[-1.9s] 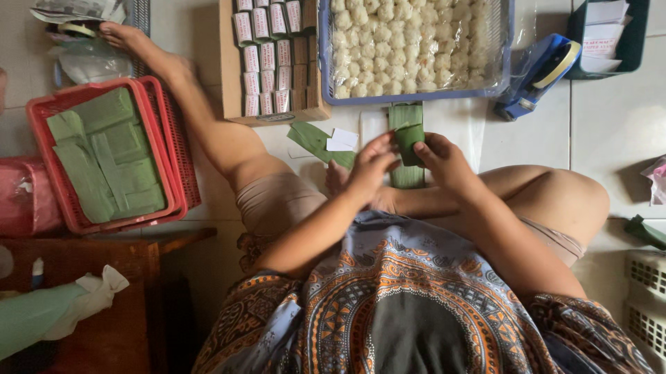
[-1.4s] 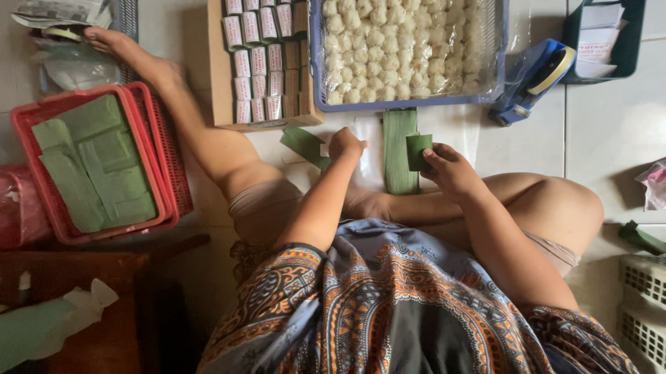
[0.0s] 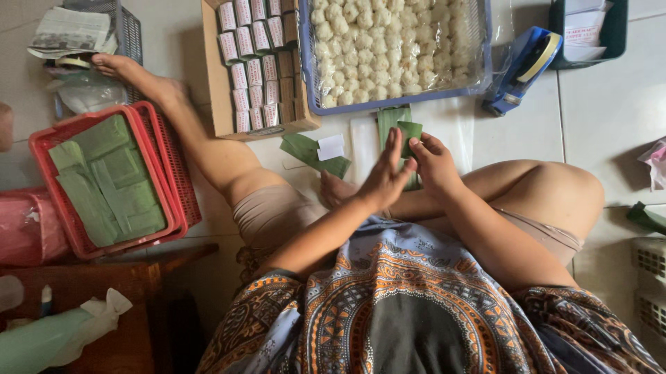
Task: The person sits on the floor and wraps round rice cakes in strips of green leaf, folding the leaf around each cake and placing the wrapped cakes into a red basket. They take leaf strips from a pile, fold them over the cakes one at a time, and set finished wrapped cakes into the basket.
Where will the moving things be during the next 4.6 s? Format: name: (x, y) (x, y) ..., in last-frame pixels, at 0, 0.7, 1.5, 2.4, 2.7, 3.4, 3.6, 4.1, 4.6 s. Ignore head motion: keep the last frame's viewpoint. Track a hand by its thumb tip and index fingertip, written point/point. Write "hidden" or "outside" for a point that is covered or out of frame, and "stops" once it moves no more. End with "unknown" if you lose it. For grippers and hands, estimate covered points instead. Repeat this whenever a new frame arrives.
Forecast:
green leaf-wrapped cake: (409, 139) (405, 141) (398, 145) (394, 146) (357, 144) (308, 145) stops
clear plastic wrapping strip: hidden hidden (395, 123) (397, 129) (362, 126) (326, 120) (326, 119) (319, 124) (319, 125)
left hand: (410, 163)/(396, 132) (396, 150)/(393, 131) (394, 148)/(391, 132) (395, 156)/(395, 143) (358, 145)/(346, 129) (305, 149)/(289, 133) stops
right hand: (415, 141)/(410, 134) (412, 144)/(404, 134) (408, 148)/(402, 137) (407, 153)/(402, 147) (379, 138)/(373, 132) (347, 145)/(351, 144) (347, 146)/(346, 143) (349, 133)/(348, 130) (339, 144)/(339, 129)

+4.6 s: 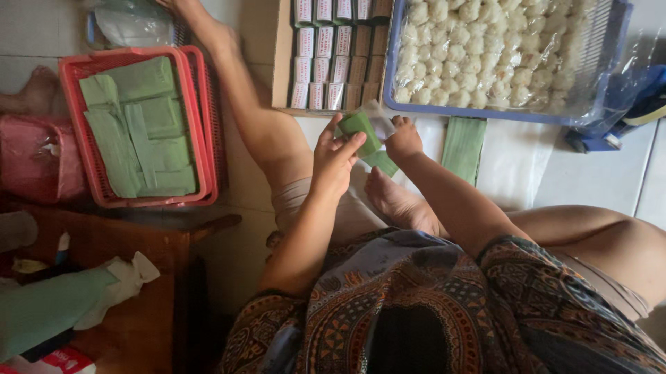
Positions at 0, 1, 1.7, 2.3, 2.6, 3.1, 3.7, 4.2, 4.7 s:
green leaf-wrapped cake: (360, 133) (372, 134) (433, 148) (443, 149) (441, 150) (439, 151) (444, 167) (452, 168) (448, 177)
white paper label with red print: hidden hidden (457, 148) (446, 144) (442, 145) (439, 145) (442, 170) (447, 173) (443, 181)
clear plastic wrapping strip: (377, 117) (384, 110) (425, 122) (465, 134) (467, 134) (463, 134) hidden hidden hidden
left hand: (358, 137)/(341, 114) (372, 137)/(355, 115) (435, 155)/(420, 118) (442, 156)/(422, 115) (442, 156)/(423, 114) (440, 157)/(421, 115) (442, 167)/(440, 149) (453, 171)/(449, 156) (450, 172)/(453, 165)
right hand: (382, 137)/(385, 121) (399, 181)/(400, 174) (470, 155)/(470, 158) (463, 163)/(465, 161) (459, 165)/(461, 161) (459, 167)/(462, 160) (482, 161)/(484, 136) (470, 174)/(471, 153) (470, 177)/(469, 162)

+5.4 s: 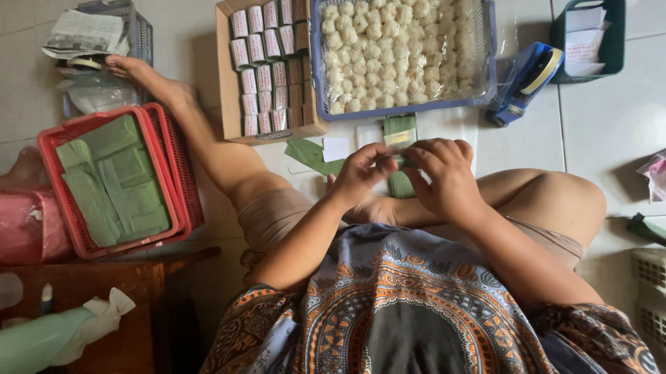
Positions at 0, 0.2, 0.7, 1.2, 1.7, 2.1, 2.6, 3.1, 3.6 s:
green leaf-wrapped cake: (395, 160) (399, 159) (390, 160) (374, 162) (383, 157) (394, 159) (395, 157) (395, 147) (389, 164)
left hand: (391, 167)/(392, 154) (398, 174)/(394, 153) (390, 166)/(385, 150) (373, 168)/(369, 153) (383, 163)/(379, 152) (396, 164)/(389, 149) (399, 167)/(390, 150) (392, 162)/(387, 150) (392, 171)/(386, 151)
right hand: (409, 171)/(408, 151) (411, 169)/(409, 148) (512, 97)/(548, 91) (528, 96)/(526, 101) (491, 119)/(485, 113) (428, 144)/(436, 107) (406, 156)/(434, 110) (414, 159)/(432, 117) (398, 164)/(406, 141)

